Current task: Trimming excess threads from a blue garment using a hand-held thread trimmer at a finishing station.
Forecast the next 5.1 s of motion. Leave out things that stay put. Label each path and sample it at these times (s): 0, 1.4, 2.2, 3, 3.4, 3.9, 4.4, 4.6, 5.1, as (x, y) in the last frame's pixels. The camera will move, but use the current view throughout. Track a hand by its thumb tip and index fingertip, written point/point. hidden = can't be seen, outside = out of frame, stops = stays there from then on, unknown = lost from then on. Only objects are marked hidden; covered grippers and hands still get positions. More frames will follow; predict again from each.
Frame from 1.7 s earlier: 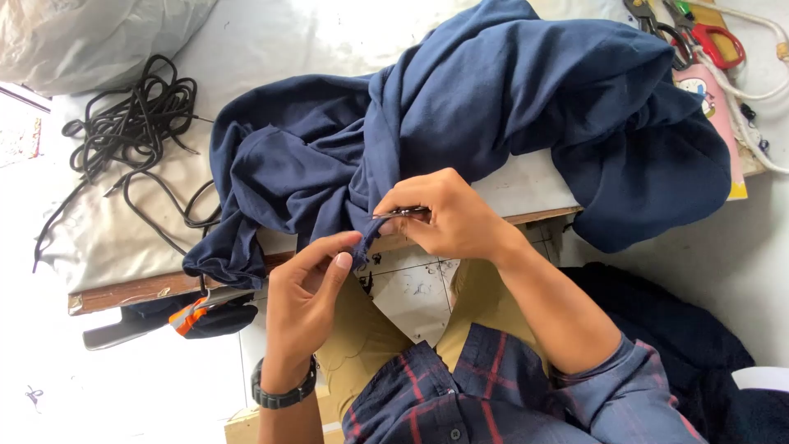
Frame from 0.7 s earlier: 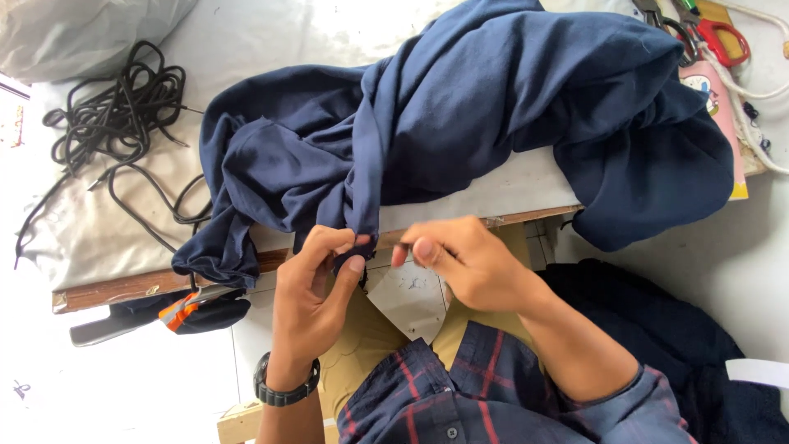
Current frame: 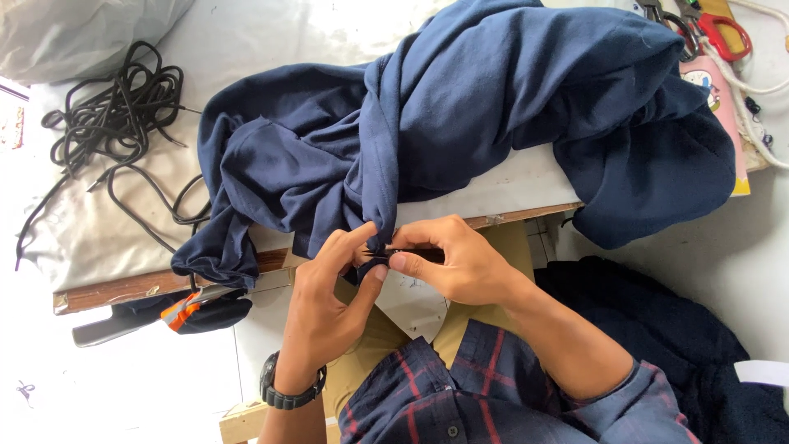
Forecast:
navy blue hooded garment: (454, 113) (430, 113) (382, 133) (439, 118) (438, 115) (434, 120) (438, 116) stops
small black thread snips: (404, 253) (454, 135) (633, 78) (474, 173) (463, 128) (464, 109) (471, 95) (465, 80) (463, 70)
left hand: (377, 266)/(377, 228) (83, 158)/(91, 154) outside (363, 209)/(329, 177) (362, 207)/(366, 213) (421, 307)/(437, 303) (442, 196)/(444, 208) (462, 280)/(453, 294) (462, 215)/(458, 228)
right hand: (390, 259)/(396, 270) (416, 121)/(418, 125) (585, 63)/(579, 78) (446, 178)/(450, 154) (446, 139)/(443, 113) (440, 119)/(443, 111) (445, 102)/(451, 103) (442, 87)/(456, 99) (440, 82)/(453, 91)

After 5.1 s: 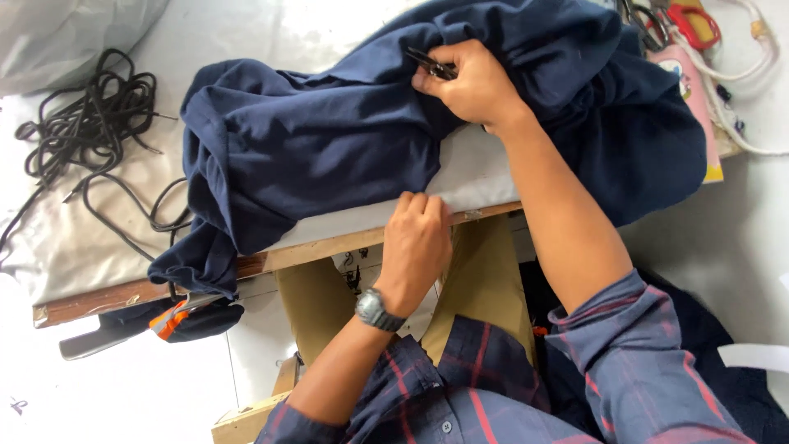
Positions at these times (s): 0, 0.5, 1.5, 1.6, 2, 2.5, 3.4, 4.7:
navy blue hooded garment: (413, 109) (411, 109) (435, 117) (418, 150) (414, 133) (416, 136) (452, 105) (404, 98)
small black thread snips: (435, 67) (432, 61) (546, 93) (588, 75) (476, 38) (492, 47) outside (605, 48)
left hand: (440, 211)/(437, 224) (401, 314)/(423, 306) (203, 234)/(145, 233) (148, 253)/(107, 231) (194, 138)/(210, 119) (388, 181)/(378, 91) (259, 91)/(288, 83) (249, 97)/(254, 72)
right hand: (413, 79)/(426, 88) (411, 77)/(424, 84) (499, 109)/(493, 114) (540, 97)/(535, 98) (457, 43)/(490, 66) (458, 53)/(452, 54) outside (591, 13)/(573, 36)

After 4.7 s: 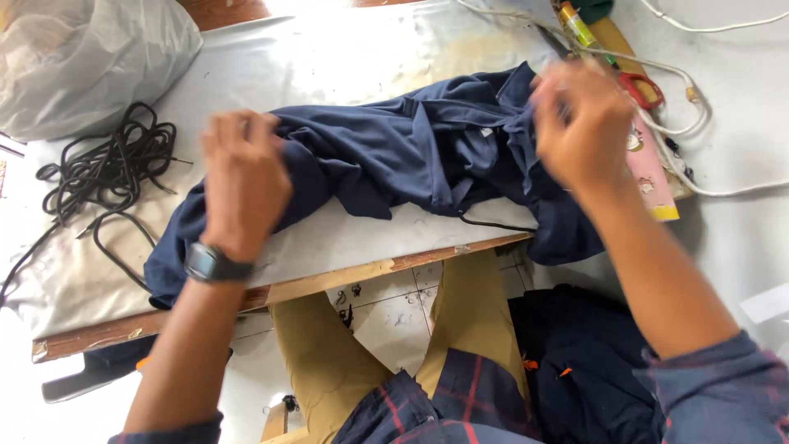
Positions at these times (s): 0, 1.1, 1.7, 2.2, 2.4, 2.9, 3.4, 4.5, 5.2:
small black thread snips: (563, 111) (501, 188) (519, 170) (514, 171) (511, 174) (467, 260) (460, 230) (465, 229) (484, 220)
left hand: (266, 146)/(272, 126) (446, 170)/(447, 168) (417, 199)/(422, 203) (443, 186)/(430, 187) (433, 189)/(433, 192) (412, 207)/(419, 216) (411, 217)/(418, 230) (440, 259)/(445, 272) (283, 234)/(229, 194)
right hand: (550, 85)/(538, 101) (473, 184)/(477, 186) (496, 164)/(500, 170) (489, 167)/(494, 168) (486, 174)/(492, 171) (445, 252)/(454, 273) (444, 218)/(436, 234) (448, 227)/(439, 226) (451, 230)/(464, 217)

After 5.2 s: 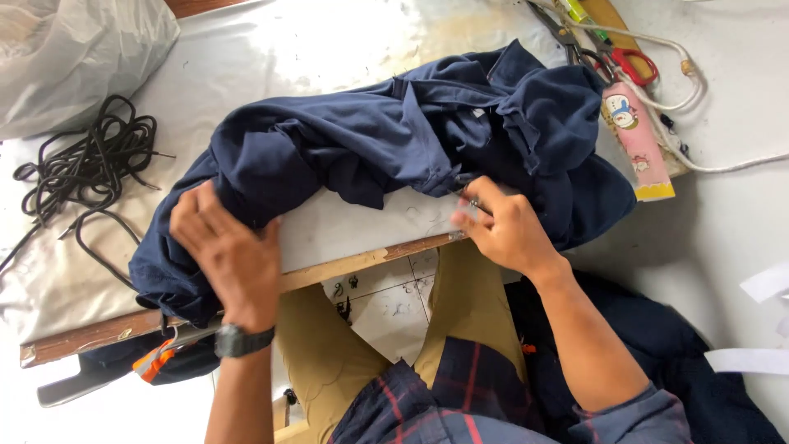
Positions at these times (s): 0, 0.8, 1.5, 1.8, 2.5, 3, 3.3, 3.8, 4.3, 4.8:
navy blue hooded garment: (382, 136) (427, 149) (435, 163) (439, 162) (439, 147) (439, 147) (439, 148) (450, 146) (457, 142) (461, 141)
small black thread snips: (477, 205) (418, 237) (506, 206) (529, 192) (461, 227) (499, 198) (503, 202) (467, 224) (473, 217) (481, 220)
left hand: (270, 225)/(210, 184) (363, 200)/(363, 196) (348, 171)/(347, 175) (352, 165)/(356, 171) (401, 182)/(399, 172) (451, 207)/(452, 194) (452, 202)/(451, 204) (432, 170)/(424, 183) (456, 182)/(454, 193) (466, 177)/(459, 196)
right hand: (443, 216)/(457, 202) (370, 280)/(390, 240) (480, 197)/(478, 219) (510, 178)/(504, 201) (419, 203)/(413, 209) (455, 187)/(454, 199) (448, 183)/(454, 195) (455, 225)/(441, 201) (447, 221)/(446, 192) (448, 210)/(462, 223)

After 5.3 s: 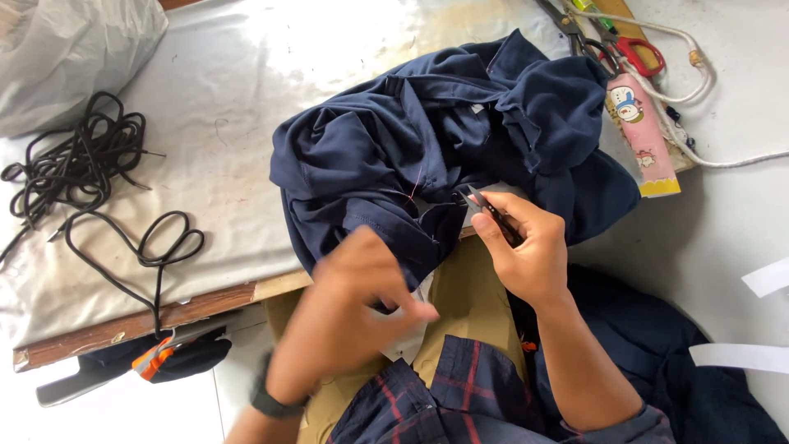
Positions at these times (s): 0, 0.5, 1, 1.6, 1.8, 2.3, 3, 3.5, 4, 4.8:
small black thread snips: (492, 215) (479, 217) (413, 229) (408, 223) (426, 215) (511, 205) (504, 180) (415, 237) (407, 235) (438, 241)
left hand: (439, 311)/(410, 321) (435, 235)/(433, 219) (370, 243)/(364, 235) (372, 252)/(366, 231) (369, 254)/(363, 233) (382, 245)/(377, 223) (385, 209)/(383, 222) (373, 201)/(369, 220) (377, 202)/(373, 220) (412, 380)/(429, 355)
right hand: (477, 215)/(474, 199) (452, 219)/(457, 199) (400, 231)/(394, 205) (400, 230)/(395, 216) (405, 219)/(405, 216) (457, 205)/(466, 206) (464, 186)/(468, 154) (412, 248)/(407, 223) (406, 241)/(400, 227) (416, 257)/(418, 222)

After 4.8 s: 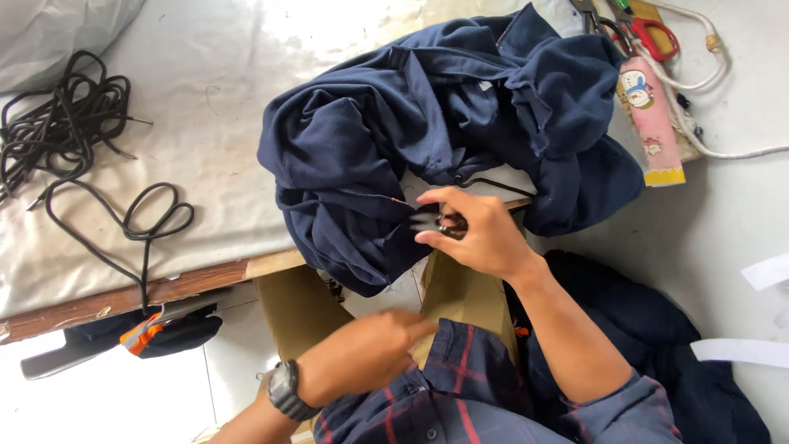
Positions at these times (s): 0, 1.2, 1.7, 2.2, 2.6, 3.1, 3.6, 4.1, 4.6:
small black thread snips: (441, 223) (443, 207) (461, 186) (465, 170) (462, 255) (426, 264) (457, 276) (449, 237) (435, 293)
left hand: (409, 362)/(426, 338) (355, 155)/(339, 165) (401, 258)/(384, 237) (371, 237)/(373, 252) (379, 223)/(381, 241) (395, 236)/(397, 253) (375, 278)/(367, 277) (381, 229)/(287, 176) (166, 156)/(176, 139)
right hand: (418, 238)/(421, 202) (409, 208)/(407, 218) (427, 188)/(423, 203) (434, 167)/(425, 183) (463, 236)/(451, 271) (417, 244)/(413, 280) (430, 284)/(442, 294) (415, 243)/(442, 236) (421, 284)/(415, 281)

